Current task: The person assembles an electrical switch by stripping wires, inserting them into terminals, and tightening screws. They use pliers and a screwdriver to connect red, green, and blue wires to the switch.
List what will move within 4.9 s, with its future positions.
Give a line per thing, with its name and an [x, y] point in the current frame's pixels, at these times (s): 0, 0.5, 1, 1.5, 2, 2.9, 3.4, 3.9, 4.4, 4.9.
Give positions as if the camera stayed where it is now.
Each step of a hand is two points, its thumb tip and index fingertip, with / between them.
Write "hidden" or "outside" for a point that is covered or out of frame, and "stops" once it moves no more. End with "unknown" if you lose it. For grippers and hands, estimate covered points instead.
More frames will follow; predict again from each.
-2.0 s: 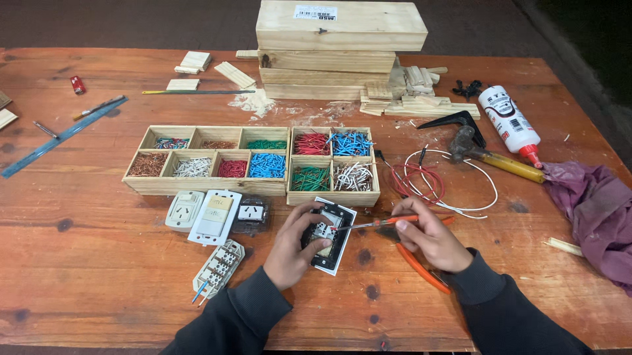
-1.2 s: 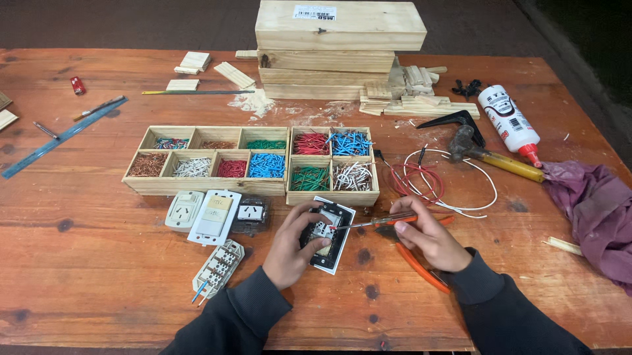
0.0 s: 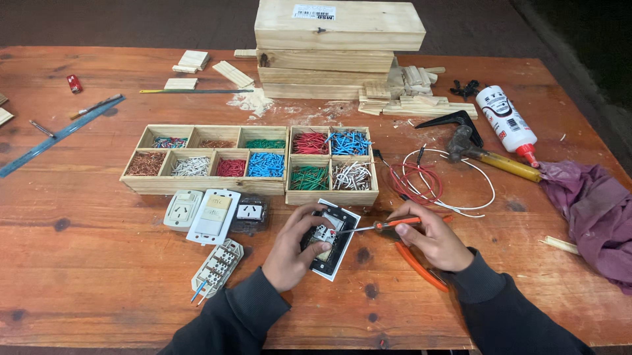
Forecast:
orange-handled screwdriver: [380, 226] [383, 232] [379, 227] [378, 228] [380, 232] [376, 261] [363, 263] stops
left hand: [330, 244]/[332, 228] [332, 248]/[336, 232] [327, 238]/[329, 224] [327, 239]/[328, 224] [329, 244]/[332, 229] [333, 251]/[327, 235] [337, 249]/[330, 234] [343, 253]/[332, 232] [316, 224]/[319, 225] [314, 222]/[316, 227]
right hand: [397, 225]/[388, 220] [401, 224]/[394, 235] [398, 231]/[390, 208] [394, 225]/[384, 224] [398, 223]/[393, 238] [390, 253]/[382, 249] [374, 263]/[368, 250] [369, 254]/[363, 242] [320, 185]/[319, 183] [310, 193]/[304, 182]

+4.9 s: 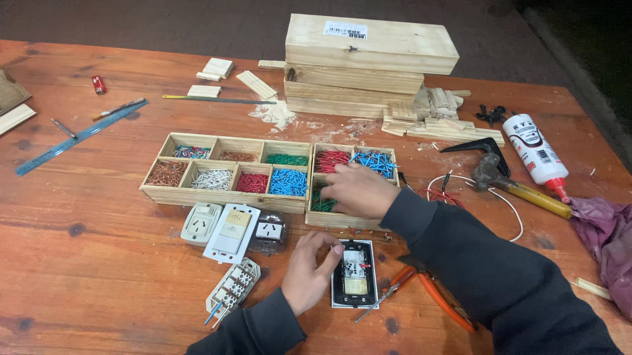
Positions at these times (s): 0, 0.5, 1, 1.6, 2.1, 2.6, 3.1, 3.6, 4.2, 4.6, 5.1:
short green wire: hidden hidden hidden [335, 186] [340, 215] [340, 230] [346, 236] [360, 250] [354, 266] [364, 253] [383, 259]
left hand: [338, 247]/[338, 252] [340, 247]/[340, 252] [338, 246]/[339, 252] [335, 243]/[338, 250] [333, 235]/[337, 225] [333, 235]/[334, 243] [333, 239]/[331, 248] [353, 259]/[351, 261] [355, 269]/[355, 268] [349, 260]/[350, 258] [345, 257]/[344, 249]
right hand: [333, 214]/[326, 202] [336, 206]/[339, 203] [334, 204]/[342, 204] [336, 190]/[335, 192] [342, 219]/[338, 217] [347, 228]/[343, 225] [358, 237]/[352, 233] [365, 255]/[357, 229] [363, 269]/[359, 271] [384, 265]/[376, 253] [398, 268]/[384, 255]

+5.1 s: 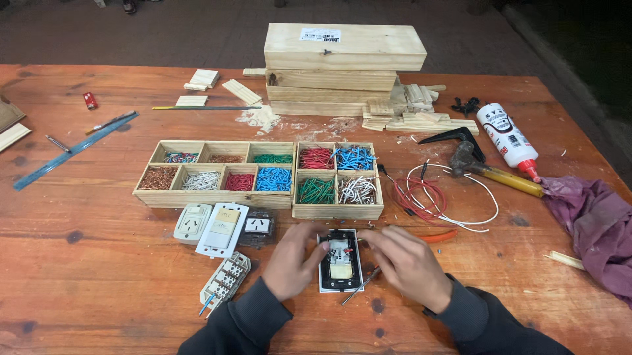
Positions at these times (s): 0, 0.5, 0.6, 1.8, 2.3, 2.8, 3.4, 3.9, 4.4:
orange-handled screwdriver: [369, 279] [369, 279] [369, 279] [369, 279] [369, 279] [369, 279] [369, 279] [376, 283] [377, 263]
short green wire: [360, 240] [363, 247] [367, 259] [349, 250] [347, 250] [345, 250] [343, 253] [332, 254] [328, 251]
left hand: [326, 241]/[326, 235] [337, 271]/[333, 230] [341, 281]/[333, 228] [352, 276]/[337, 246] [354, 275]/[340, 245] [355, 275]/[340, 245] [353, 278]/[340, 247] [345, 268]/[329, 233] [342, 273]/[334, 229]
right hand: [374, 247]/[361, 235] [378, 253]/[370, 245] [376, 257]/[369, 253] [358, 249]/[355, 244] [353, 252]/[352, 249] [359, 253]/[350, 249] [352, 259]/[345, 254] [391, 271]/[380, 262] [393, 270]/[388, 259]

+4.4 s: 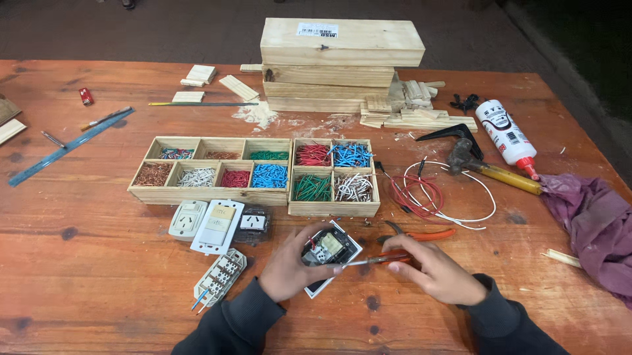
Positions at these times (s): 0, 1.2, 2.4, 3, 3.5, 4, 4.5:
orange-handled screwdriver: [373, 260] [374, 253] stops
left hand: [338, 270]/[331, 226] [334, 267]/[321, 235] stops
right hand: [389, 267]/[385, 256] [395, 263]/[389, 248] [397, 242]/[397, 254] [394, 250]/[388, 242] stops

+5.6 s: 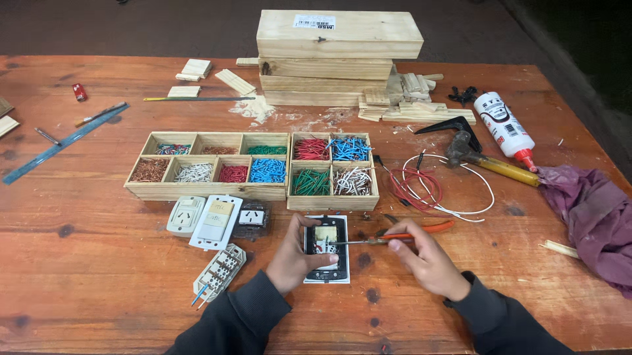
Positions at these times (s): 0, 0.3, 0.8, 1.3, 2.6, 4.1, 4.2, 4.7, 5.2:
right hand: [389, 245]/[384, 238] [397, 243]/[389, 225] [392, 246]/[386, 234] [393, 246]/[385, 228] [388, 249]/[391, 257] [395, 236]/[401, 252] [394, 241]/[386, 239] [389, 254]/[385, 233] [388, 249]/[383, 242]

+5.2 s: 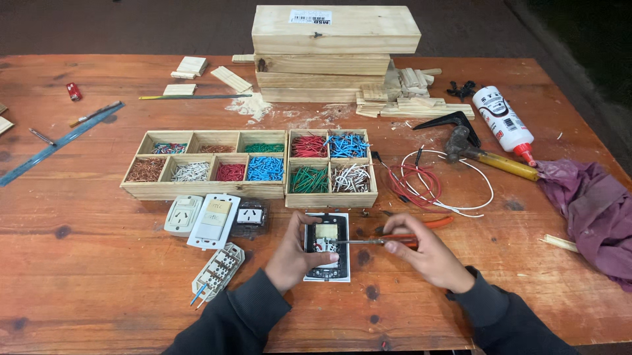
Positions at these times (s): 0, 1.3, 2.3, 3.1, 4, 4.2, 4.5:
orange-handled screwdriver: [376, 242] [375, 239] [373, 236] [375, 246] [388, 241] [381, 251] [372, 253]
right hand: [386, 246]/[381, 239] [393, 236]/[390, 242] [391, 242]/[385, 229] [388, 241]/[392, 254] [403, 243]/[404, 243] [387, 259]/[397, 252] [370, 266]/[390, 261]

